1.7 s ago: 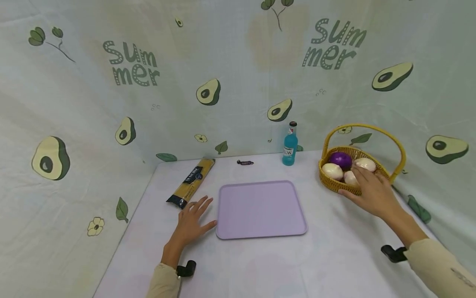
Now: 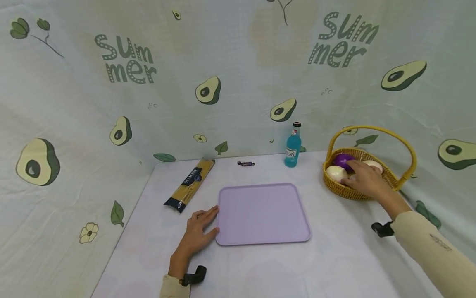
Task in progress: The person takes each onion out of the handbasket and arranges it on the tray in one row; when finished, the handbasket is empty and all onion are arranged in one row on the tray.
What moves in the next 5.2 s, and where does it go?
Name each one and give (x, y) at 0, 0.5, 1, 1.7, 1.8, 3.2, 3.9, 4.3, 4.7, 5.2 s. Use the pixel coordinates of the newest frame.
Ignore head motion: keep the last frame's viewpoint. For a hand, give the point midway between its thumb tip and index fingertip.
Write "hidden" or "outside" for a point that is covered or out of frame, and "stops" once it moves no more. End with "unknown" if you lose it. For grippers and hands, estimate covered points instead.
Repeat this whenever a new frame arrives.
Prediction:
right hand: (349, 172) (346, 172) (343, 173) (341, 173) (341, 172) (344, 167) (343, 168) (341, 169) (338, 170) (336, 172)

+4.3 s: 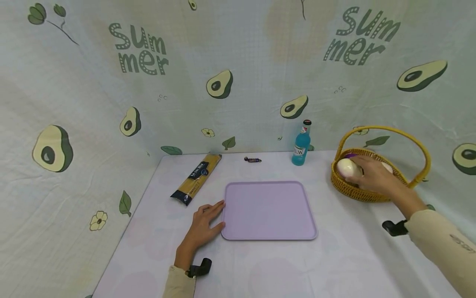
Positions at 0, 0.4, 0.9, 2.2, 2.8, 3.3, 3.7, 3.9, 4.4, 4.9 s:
peeled white onion: (347, 169) (345, 170) (341, 170) (330, 173) (327, 174) (324, 175) (321, 175) (319, 175) (315, 176) (310, 177)
right hand: (352, 169) (349, 170) (346, 172) (335, 173) (332, 175) (329, 176) (326, 176) (324, 177) (320, 178) (314, 178)

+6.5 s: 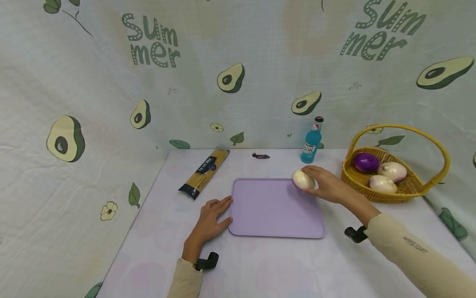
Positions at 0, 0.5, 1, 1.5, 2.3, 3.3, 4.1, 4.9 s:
peeled white onion: (302, 180) (295, 181) (284, 181) (279, 180) (273, 181) (268, 183) (258, 181) (256, 181)
right hand: (306, 182) (298, 183) (287, 182) (282, 183) (276, 184) (270, 185) (260, 183) (258, 184)

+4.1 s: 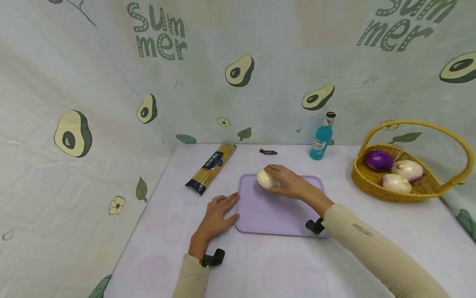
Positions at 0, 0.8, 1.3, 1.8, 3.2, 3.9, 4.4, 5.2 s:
peeled white onion: (266, 179) (264, 179) (262, 179) (263, 179) (254, 178) (252, 179) stops
right hand: (268, 181) (267, 182) (264, 181) (264, 182) (256, 180) (254, 181) stops

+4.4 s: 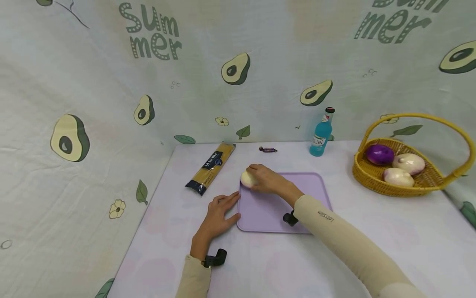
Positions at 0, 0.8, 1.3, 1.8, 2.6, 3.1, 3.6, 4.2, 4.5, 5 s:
right hand: (250, 180) (252, 178) (281, 174) (309, 175) (352, 169) (378, 165) (394, 166) (398, 168) stops

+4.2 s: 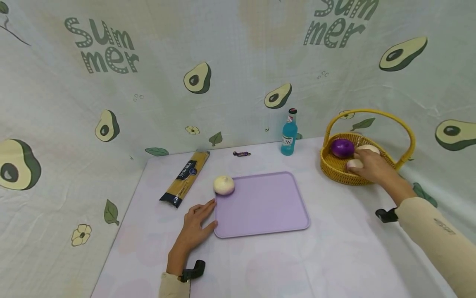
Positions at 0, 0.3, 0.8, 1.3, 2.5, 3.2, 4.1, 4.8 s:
peeled white onion: (358, 166) (357, 166) (355, 165) (355, 165) (353, 158) (340, 159) (320, 165) (306, 168)
right hand: (356, 160) (356, 161) (356, 162) (356, 163) (355, 154) (341, 158) (322, 163) (308, 168)

